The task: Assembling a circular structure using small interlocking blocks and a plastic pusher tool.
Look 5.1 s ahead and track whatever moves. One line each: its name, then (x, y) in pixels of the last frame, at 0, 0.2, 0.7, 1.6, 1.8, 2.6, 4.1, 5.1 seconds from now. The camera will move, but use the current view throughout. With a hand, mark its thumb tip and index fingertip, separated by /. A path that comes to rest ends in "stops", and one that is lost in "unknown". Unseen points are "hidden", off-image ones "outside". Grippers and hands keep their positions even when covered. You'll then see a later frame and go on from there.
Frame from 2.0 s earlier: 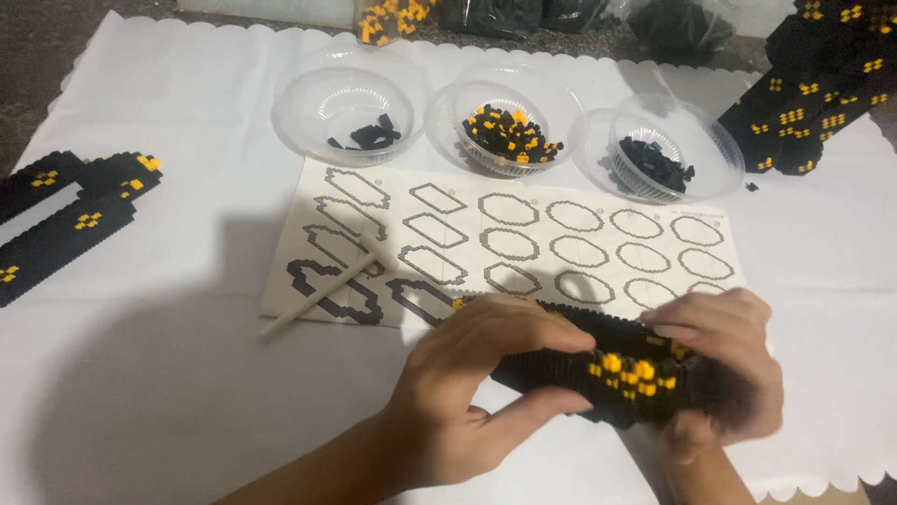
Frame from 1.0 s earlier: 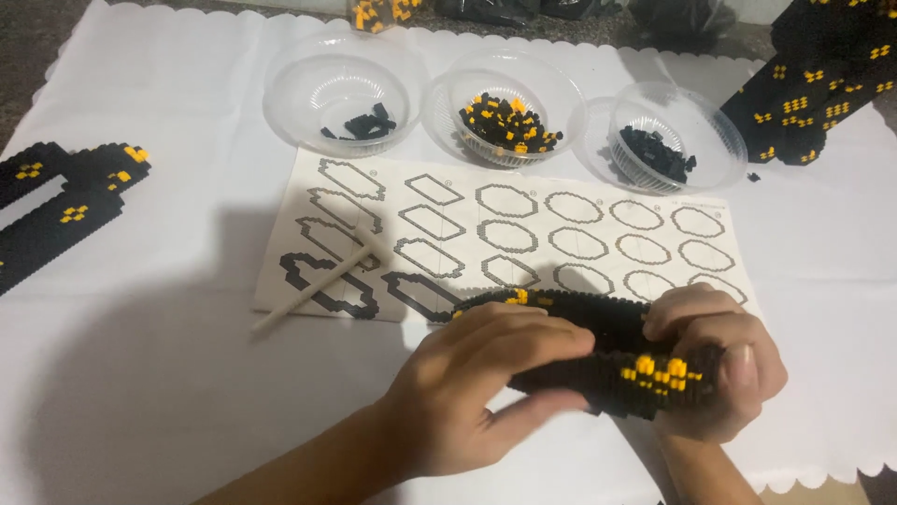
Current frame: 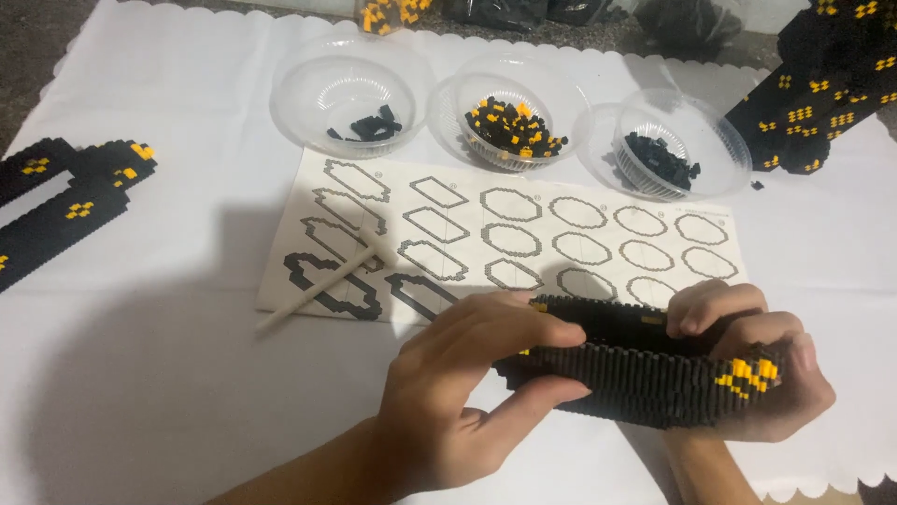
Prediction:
black and yellow block ring: (628, 362) (629, 363) (649, 359) (577, 334) (576, 331) (585, 328) (590, 333) (581, 338)
left hand: (581, 378)/(560, 342) (579, 375)/(563, 340) (597, 419)/(563, 340) (544, 344)/(550, 320) (538, 337)/(550, 331) (547, 353)/(549, 311) (530, 353)/(555, 324) (525, 373)/(548, 314)
right hand: (795, 349)/(726, 362) (791, 351)/(728, 362) (821, 345)/(886, 320) (542, 400)/(615, 314) (535, 402)/(606, 317) (601, 409)/(638, 324) (637, 416)/(673, 326) (622, 413)/(655, 323)

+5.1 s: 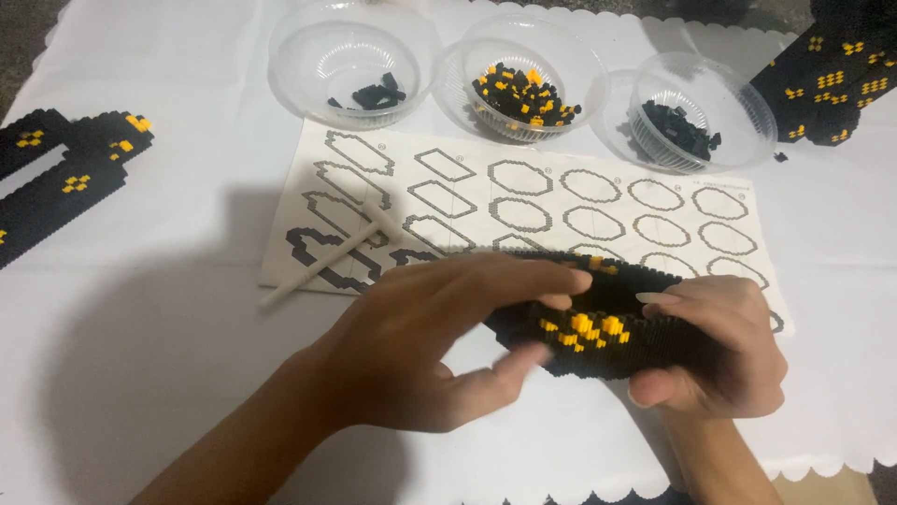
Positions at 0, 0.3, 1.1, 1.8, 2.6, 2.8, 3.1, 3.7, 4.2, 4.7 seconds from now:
black and yellow block ring: (596, 316) (600, 315) (611, 317) (608, 322) (611, 344) (609, 348) (624, 345) (629, 357) (630, 352) (630, 342)
left hand: (537, 351)/(564, 289) (570, 359)/(575, 283) (571, 376)/(579, 282) (584, 361)/(573, 324) (595, 389)/(588, 310) (603, 387)/(583, 312) (609, 408)/(602, 340) (610, 402)/(597, 351) (604, 393)/(600, 376) (631, 397)/(606, 369)
right hand: (637, 393)/(674, 300) (653, 398)/(688, 306) (671, 390)/(694, 299) (668, 400)/(691, 311) (751, 403)/(698, 314) (760, 398)/(692, 316) (772, 393)/(699, 327) (830, 307)/(707, 323) (824, 308)/(705, 319) (804, 311)/(688, 328)

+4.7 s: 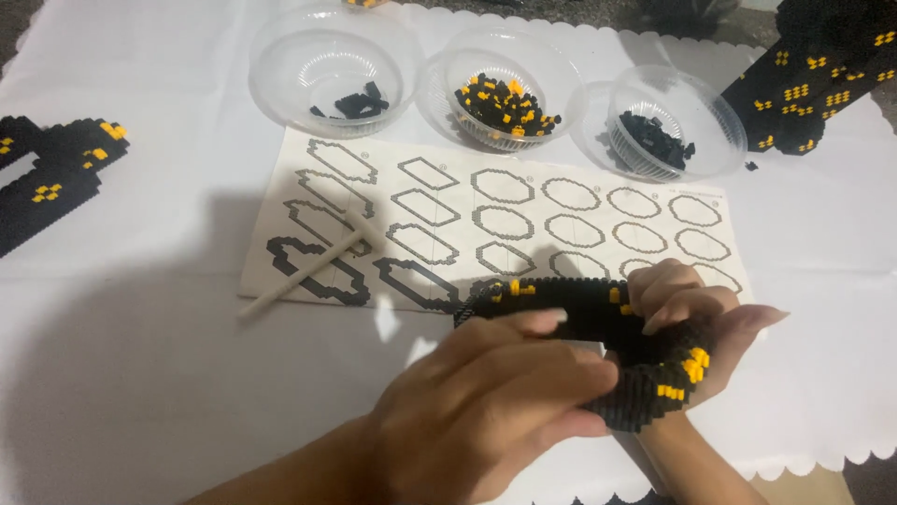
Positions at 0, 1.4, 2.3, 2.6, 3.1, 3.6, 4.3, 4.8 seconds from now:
black and yellow block ring: (610, 348) (583, 318) (574, 313) (573, 313) (585, 326) (582, 326) (593, 329) (590, 332)
left hand: (610, 403)/(584, 377) (561, 361)/(553, 314) (572, 361)/(557, 332) (585, 366)/(556, 347) (566, 366)/(553, 313) (552, 350)/(543, 316) (566, 372)/(547, 317) (575, 370)/(540, 357)
right hand: (774, 316)/(665, 333) (577, 415)/(658, 315) (548, 411)/(633, 331) (550, 413)/(636, 333) (598, 439)/(673, 325) (603, 437)/(673, 330) (639, 449)/(701, 330) (642, 452)/(699, 331)

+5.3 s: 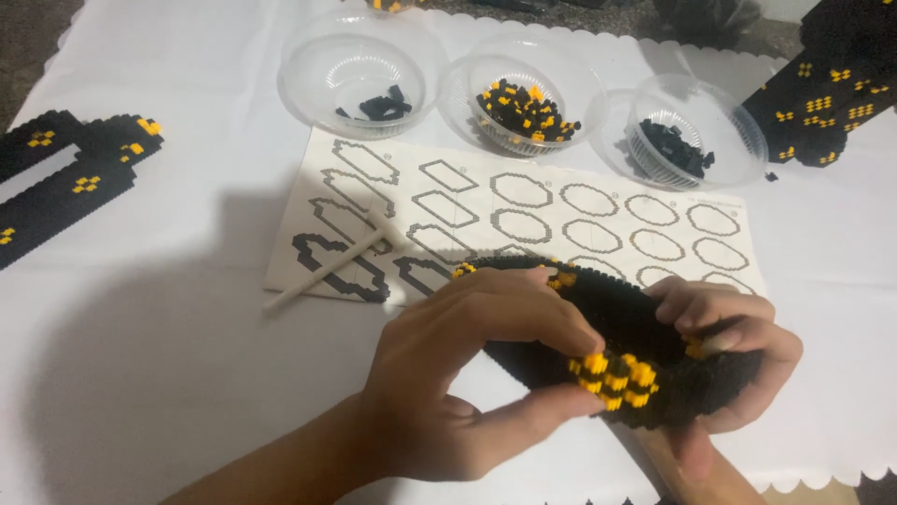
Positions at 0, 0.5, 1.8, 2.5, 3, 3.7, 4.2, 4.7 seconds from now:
black and yellow block ring: (614, 342) (610, 340) (630, 345) (626, 352) (551, 277) (571, 290) (574, 281) (582, 286)
left hand: (606, 392)/(573, 344) (597, 384)/(571, 342) (602, 373)/(578, 312) (614, 395)/(577, 341) (603, 362)/(592, 302) (558, 317)/(572, 284) (567, 330)/(551, 261) (557, 318)/(554, 254)
right hand: (688, 471)/(726, 341) (700, 466)/(722, 333) (816, 375)/(712, 303) (816, 385)/(719, 312) (773, 304)/(680, 248) (742, 249)/(642, 213) (716, 230)/(614, 209) (688, 228)/(585, 221)

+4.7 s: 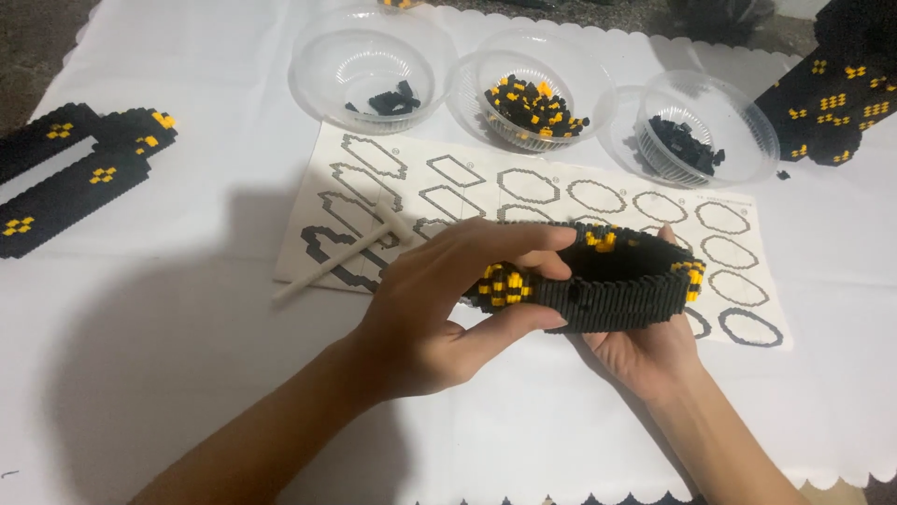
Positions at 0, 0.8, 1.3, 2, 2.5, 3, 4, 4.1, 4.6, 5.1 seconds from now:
black and yellow block ring: (586, 278) (562, 257) (650, 197) (555, 253) (551, 290) (550, 335) (528, 336) (528, 338) (527, 343) (531, 349)
small white plastic mallet tool: (348, 251) hidden hidden hidden hidden hidden (369, 231) (361, 238) (534, 217) (556, 213)
left hand: (560, 307)/(557, 242) (553, 311)/(570, 297) (541, 288)/(515, 192) (491, 230)/(495, 227) (487, 203)/(497, 240) (513, 251)/(519, 271) (389, 250)/(373, 203) (367, 259)/(347, 235) (503, 241)/(519, 215) (524, 232)/(524, 239)
right hand: (695, 222)/(591, 215) (697, 226)/(568, 241) (659, 296)/(626, 222) (663, 232)/(578, 239) (623, 249)/(554, 259) (601, 261)/(581, 231) (546, 253)/(531, 230) (545, 254)/(529, 232) (543, 251)/(534, 238) (544, 253)/(535, 239)

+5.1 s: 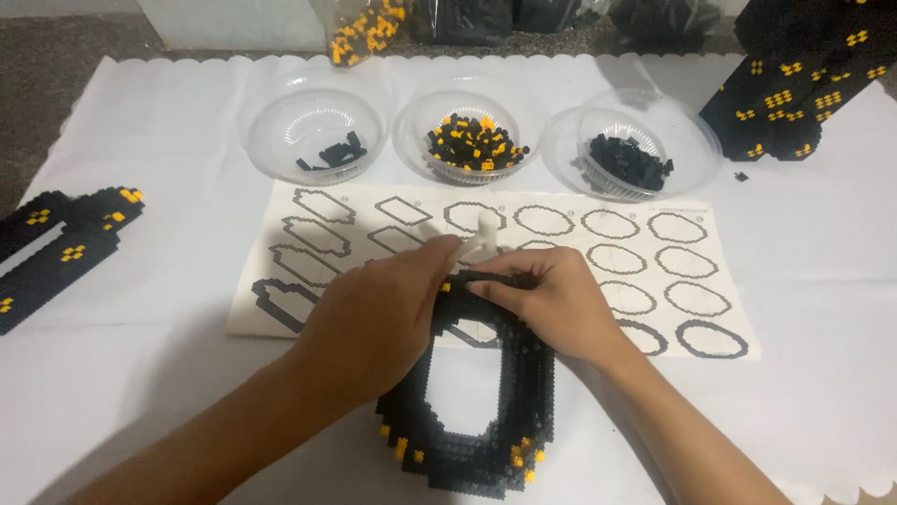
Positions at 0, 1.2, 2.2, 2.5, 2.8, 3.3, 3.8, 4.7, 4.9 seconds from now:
black and yellow block ring: (468, 384) (475, 394) (470, 386) (466, 382) (469, 368) (425, 321) (421, 325) (458, 272) (472, 264)
small white plastic mallet tool: (462, 252) (450, 283) (414, 257) (373, 208) (327, 198) (342, 208) (337, 209) stops
left hand: (438, 272)/(443, 278) (436, 306)/(454, 276) (392, 264)/(407, 252) (347, 220)/(380, 219) (311, 208)/(346, 205) (318, 228)/(350, 209) (325, 224)/(351, 222) (349, 237)/(354, 210) (354, 244)/(354, 210)
right hand: (474, 288)/(467, 274) (468, 303)/(455, 280) (492, 308)/(487, 293) (489, 305)/(484, 291) (475, 294)/(472, 282) (485, 301)/(494, 293) (503, 285)/(518, 280) (543, 245)/(563, 243) (560, 238)/(581, 239)

